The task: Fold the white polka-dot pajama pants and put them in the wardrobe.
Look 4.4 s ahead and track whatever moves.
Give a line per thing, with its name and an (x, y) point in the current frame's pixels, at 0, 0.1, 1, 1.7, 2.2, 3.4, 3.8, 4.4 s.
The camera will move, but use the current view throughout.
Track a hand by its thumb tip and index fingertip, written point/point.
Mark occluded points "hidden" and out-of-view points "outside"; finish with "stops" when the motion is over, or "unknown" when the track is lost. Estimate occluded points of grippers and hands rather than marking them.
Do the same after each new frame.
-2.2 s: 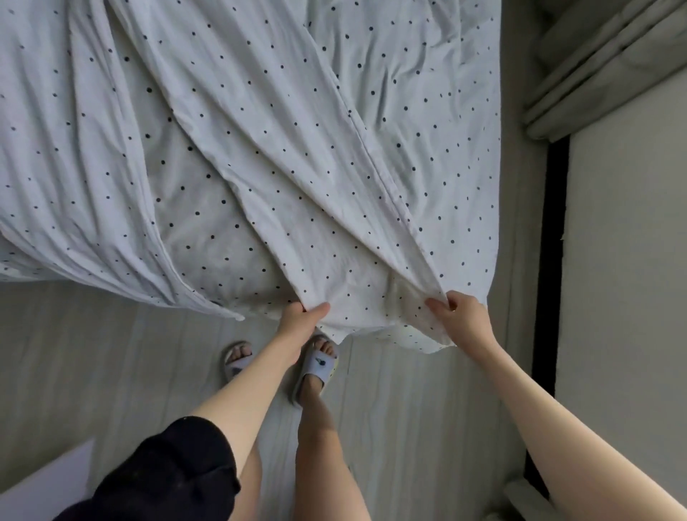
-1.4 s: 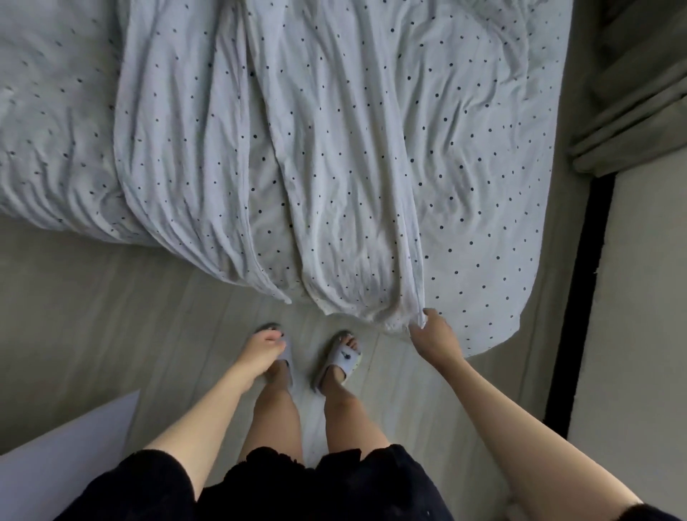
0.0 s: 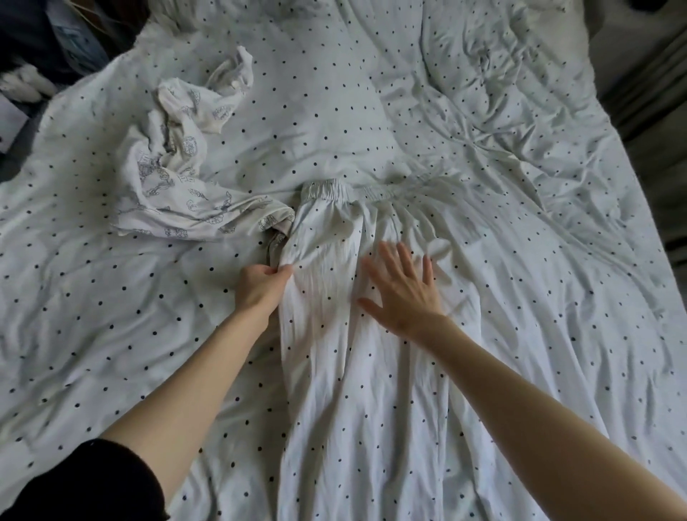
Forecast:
white polka-dot pajama pants: (403, 376) (402, 379) (505, 399) (511, 399) (514, 447) (525, 432) (524, 434) (526, 441)
left hand: (288, 265)/(281, 276) (284, 263)/(279, 280) (491, 222)/(486, 238) (460, 379)/(457, 364) outside outside outside outside
right hand: (357, 296)/(364, 247) (357, 296)/(361, 251) (507, 307)/(495, 282) (522, 395)/(503, 386) outside outside outside outside

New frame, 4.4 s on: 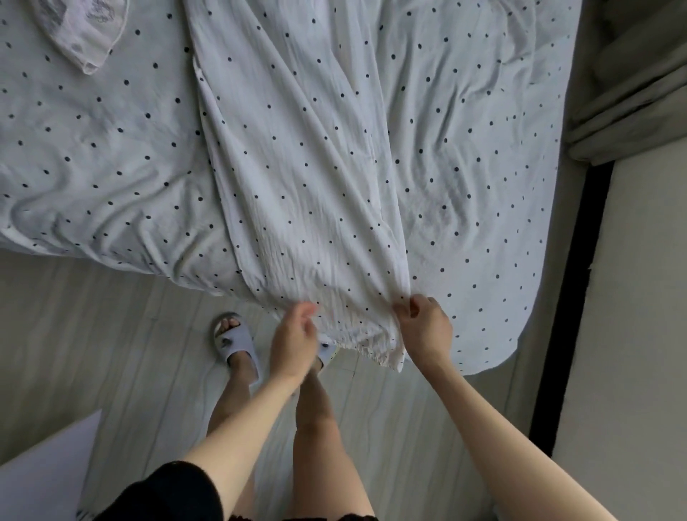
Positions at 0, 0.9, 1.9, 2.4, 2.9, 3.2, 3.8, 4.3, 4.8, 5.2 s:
white polka-dot pajama pants: (295, 129) (300, 138) (281, 104) (273, 67) (273, 5) (275, 17) outside outside outside outside
left hand: (307, 320)/(314, 309) (276, 276)/(278, 270) (177, 187)/(183, 176) outside outside outside outside outside outside outside
right hand: (401, 305)/(406, 317) (401, 318)/(408, 334) (371, 208)/(376, 201) outside outside outside outside outside outside outside

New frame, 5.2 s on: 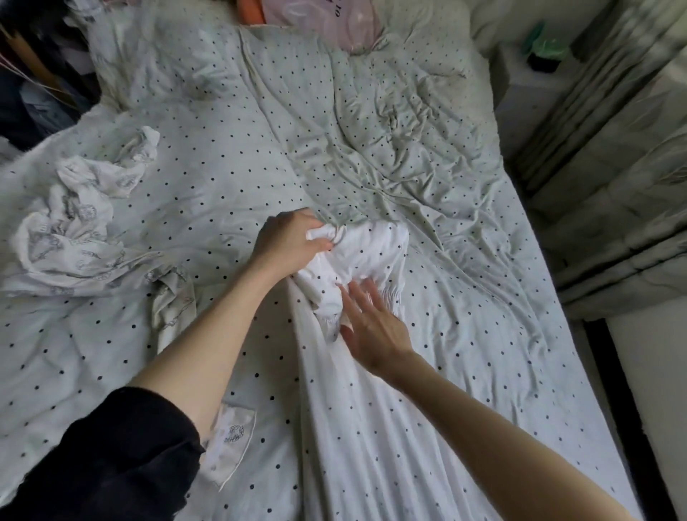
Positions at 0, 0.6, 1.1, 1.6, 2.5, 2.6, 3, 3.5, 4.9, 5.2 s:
white polka-dot pajama pants: (365, 376) (359, 387) (346, 394) (342, 369) (345, 389) (338, 388) (343, 356) (351, 376) (339, 358) (336, 353)
left hand: (331, 241)/(312, 247) (296, 321)/(323, 307) (313, 296)/(304, 256) (323, 240)/(319, 225) (314, 278)/(314, 250) (327, 284)/(312, 244) (328, 243)/(313, 221) (353, 370)/(344, 369) (318, 383)/(325, 360) (322, 409)/(313, 324)
right hand: (339, 320)/(340, 277) (384, 328)/(377, 332) (341, 373)/(330, 332) (341, 338)/(329, 296) (339, 381)/(331, 341) (337, 389)/(331, 349) (338, 344)/(327, 306) (395, 369)/(393, 361) (347, 390)/(356, 337) (334, 395)/(349, 317)

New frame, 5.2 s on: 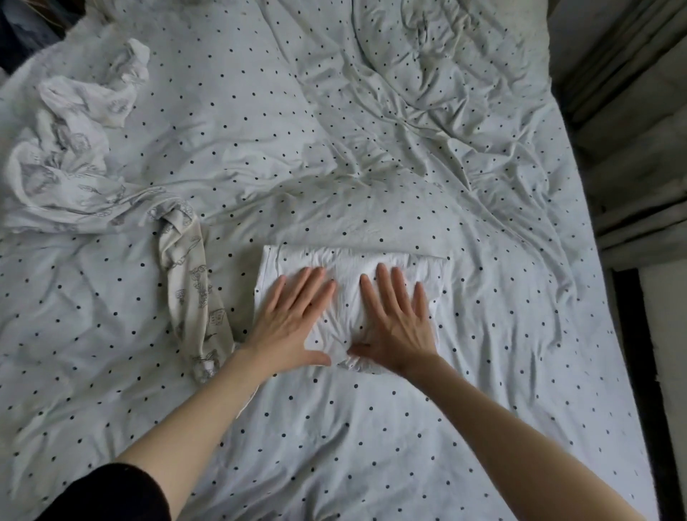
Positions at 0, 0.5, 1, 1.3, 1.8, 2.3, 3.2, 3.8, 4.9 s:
white polka-dot pajama pants: (349, 308) (349, 308) (349, 308) (350, 293) (329, 315) hidden hidden hidden hidden
left hand: (336, 361)/(327, 278) (345, 318)/(339, 233) (332, 353)/(332, 266) (323, 308)/(336, 258) (293, 344)/(304, 290) unknown
right hand: (348, 348)/(365, 272) (347, 317)/(359, 237) (347, 347)/(363, 267) (348, 314)/(357, 268) (357, 342)/(338, 301) unknown

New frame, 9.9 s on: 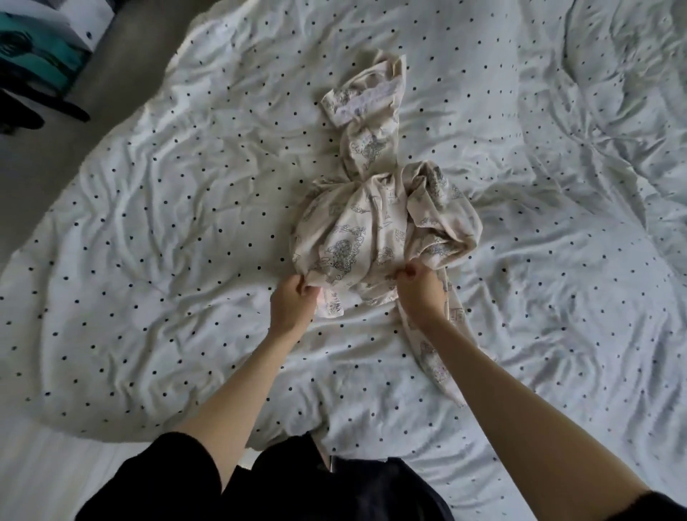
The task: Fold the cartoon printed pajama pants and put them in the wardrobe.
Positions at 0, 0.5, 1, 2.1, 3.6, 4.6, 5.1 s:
cartoon printed pajama pants: (376, 231) (387, 225) (410, 200) (500, 9) (486, 149) (472, 202) (489, 207)
left hand: (316, 282)/(308, 299) (320, 200)/(319, 209) (334, 39)/(376, 12) unknown
right hand: (404, 275)/(394, 271) (348, 271)/(358, 237) (395, 186)/(411, 177) unknown

